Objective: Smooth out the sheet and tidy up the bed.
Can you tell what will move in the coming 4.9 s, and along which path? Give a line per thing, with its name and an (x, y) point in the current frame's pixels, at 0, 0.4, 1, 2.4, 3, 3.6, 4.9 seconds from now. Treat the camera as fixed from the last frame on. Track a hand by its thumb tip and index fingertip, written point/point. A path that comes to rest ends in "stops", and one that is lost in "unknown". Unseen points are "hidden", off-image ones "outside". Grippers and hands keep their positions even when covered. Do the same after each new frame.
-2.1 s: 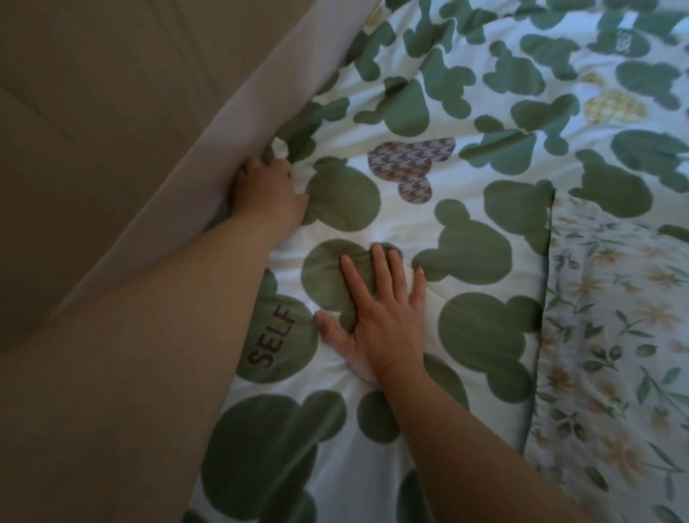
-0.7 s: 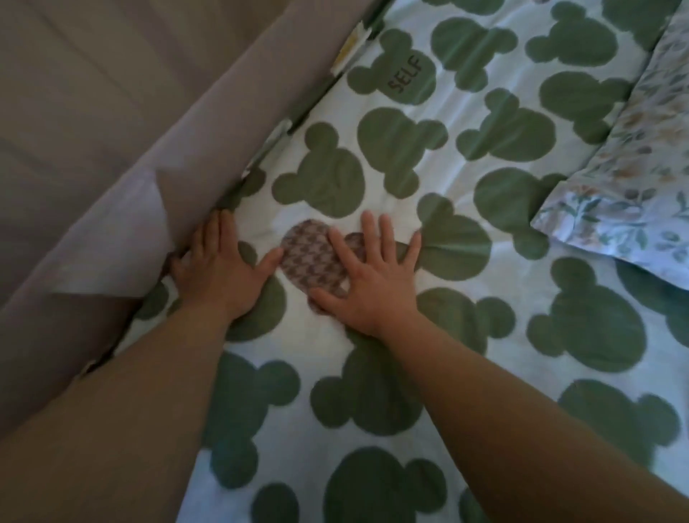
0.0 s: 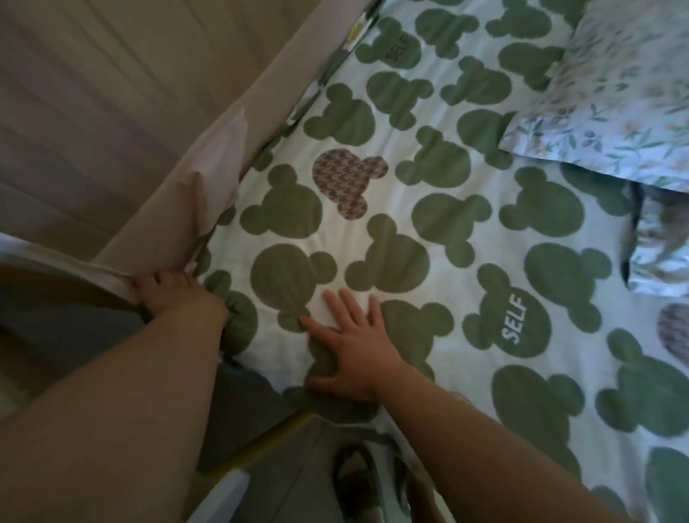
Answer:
white bed sheet with green mouse-head pattern: (452, 237) (489, 265) (668, 410) outside outside outside outside
left hand: (204, 306)/(186, 269) (412, 350)/(386, 295) outside/(561, 449) outside outside outside outside
right hand: (307, 377)/(299, 311) (461, 393)/(483, 324) outside outside outside outside outside

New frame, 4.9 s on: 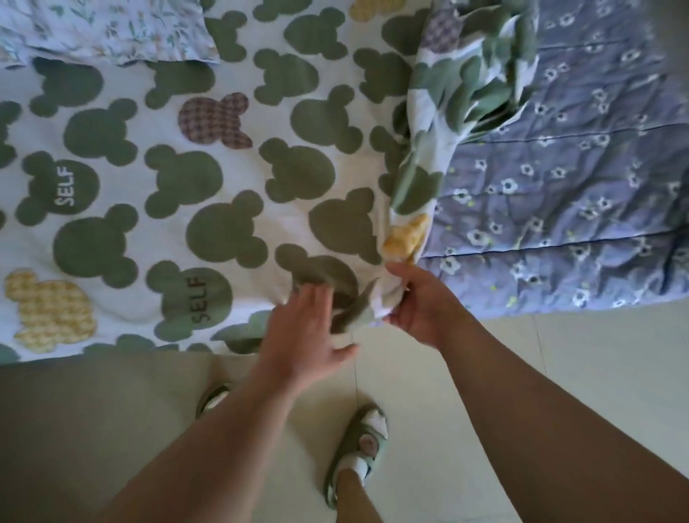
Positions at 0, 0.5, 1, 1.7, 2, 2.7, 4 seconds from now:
white bed sheet with green mouse-head pattern: (226, 183) (270, 184) (323, 158) (440, 163) (480, 167) (514, 160) outside
left hand: (354, 345)/(327, 300) (366, 321)/(368, 319) (419, 327)/(405, 316) (510, 296)/(505, 294) (513, 311)/(509, 308) (617, 295)/(613, 297) outside
right hand: (381, 270)/(375, 270) (482, 173)/(474, 175) (538, 250)/(543, 256) (631, 183)/(609, 187) outside outside outside

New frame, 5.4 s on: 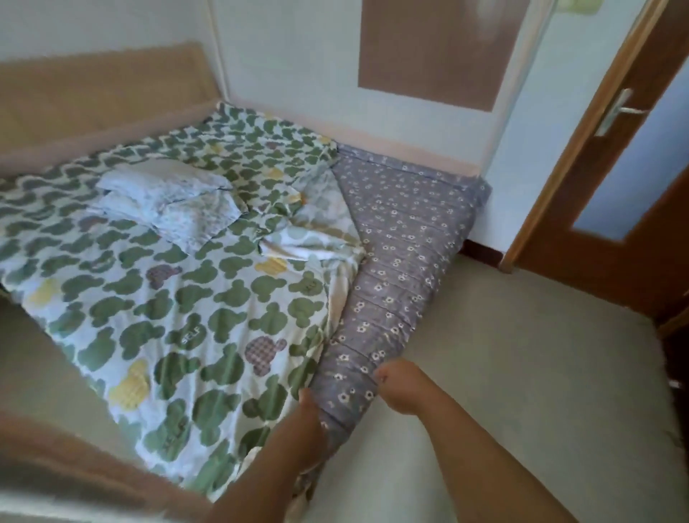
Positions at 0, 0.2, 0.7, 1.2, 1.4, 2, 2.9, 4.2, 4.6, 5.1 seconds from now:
white bed sheet with green mouse-head pattern: (194, 280) (209, 282) (219, 293) (238, 323) (239, 331) (262, 344) (273, 368) (297, 353) (311, 350) (323, 334)
left hand: (320, 421)/(303, 385) (311, 422)/(288, 386) (276, 461)/(269, 450) (262, 478)/(256, 478) (267, 495)/(257, 493) (302, 482)/(289, 493) (297, 502)/(268, 519) (377, 407)/(353, 404) (374, 398)/(370, 399) (386, 351)/(383, 357)
right hand: (385, 382)/(379, 380) (374, 371)/(367, 373) (327, 401)/(314, 405) (293, 440)/(288, 435) (287, 425)/(281, 410) (320, 421)/(316, 420) (364, 416)/(362, 422) (364, 348)/(346, 354) (400, 342)/(397, 343) (386, 320)/(379, 320)

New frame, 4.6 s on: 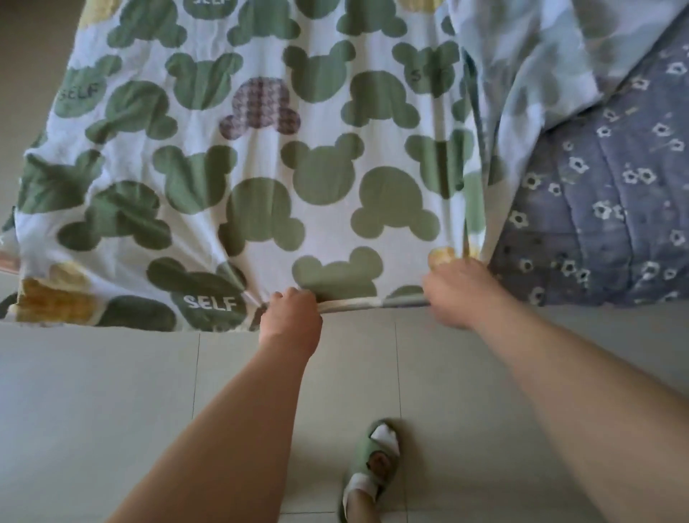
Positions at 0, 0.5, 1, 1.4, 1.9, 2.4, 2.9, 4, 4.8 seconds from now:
white bed sheet with green mouse-head pattern: (280, 151) (309, 140) (327, 116) (348, 110) (471, 138) (523, 149) (560, 140) (605, 112) outside
left hand: (303, 307)/(306, 302) (392, 277)/(380, 280) (431, 253)/(419, 253) (437, 263)/(415, 256) (526, 287)/(488, 257) (577, 317)/(566, 280) (643, 255)/(638, 243) outside outside
right hand: (433, 294)/(431, 288) (454, 236)/(446, 226) (464, 163)/(438, 152) (542, 180)/(532, 173) (633, 307)/(624, 291) outside outside outside outside

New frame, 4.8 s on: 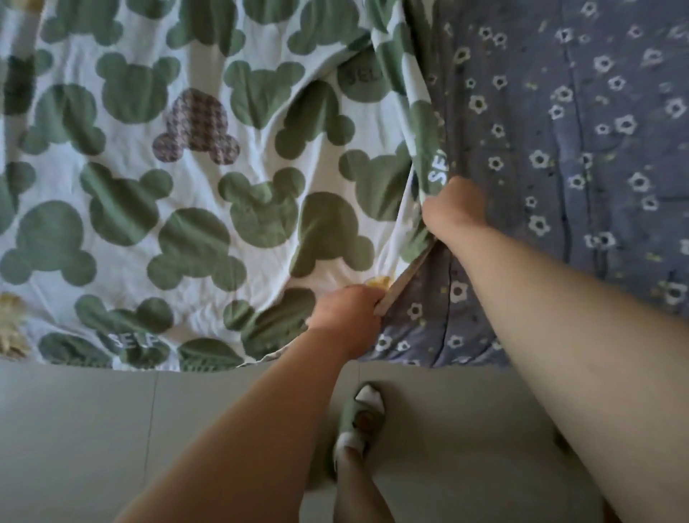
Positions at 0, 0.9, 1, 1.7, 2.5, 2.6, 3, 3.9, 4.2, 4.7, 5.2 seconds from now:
white bed sheet with green mouse-head pattern: (215, 178) (305, 209) (329, 221) (441, 228) (569, 204) (572, 208) (609, 210) (675, 214) (648, 214) (629, 197) (608, 108)
left hand: (378, 307)/(383, 309) (380, 379)/(389, 374) (387, 376)/(392, 369) (551, 367)/(548, 355) outside outside/(683, 353) (667, 387)/(662, 378) outside outside outside (685, 203)/(674, 203)
right hand: (434, 198)/(448, 189) (516, 241)/(528, 237) (548, 253)/(557, 246) (613, 276)/(624, 278) outside outside outside outside outside outside outside

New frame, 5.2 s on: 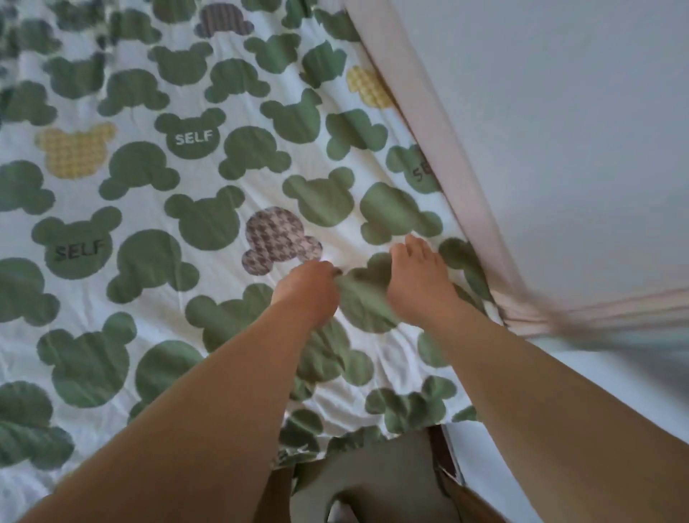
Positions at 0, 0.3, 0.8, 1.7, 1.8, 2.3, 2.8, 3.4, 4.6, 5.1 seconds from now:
white bed sheet with green mouse-head pattern: (215, 226) (212, 159) (216, 105) (212, 57) (210, 56) (204, 53) (215, 77) (225, 145) hidden hidden
left hand: (326, 278)/(334, 274) (293, 215)/(298, 209) (266, 149)/(265, 141) (278, 111)/(258, 67) (277, 112)/(259, 70) (277, 114)/(258, 78) (278, 110)/(269, 84) (312, 237)/(298, 211) (125, 452)/(140, 347) unknown
right hand: (397, 273)/(395, 246) (401, 233)/(427, 209) (362, 148)/(374, 117) (328, 64)/(350, 35) (329, 58)/(352, 43) (291, 58)/(287, 33) (303, 106)/(314, 85) (396, 224)/(420, 193) (413, 305)/(430, 185) unknown

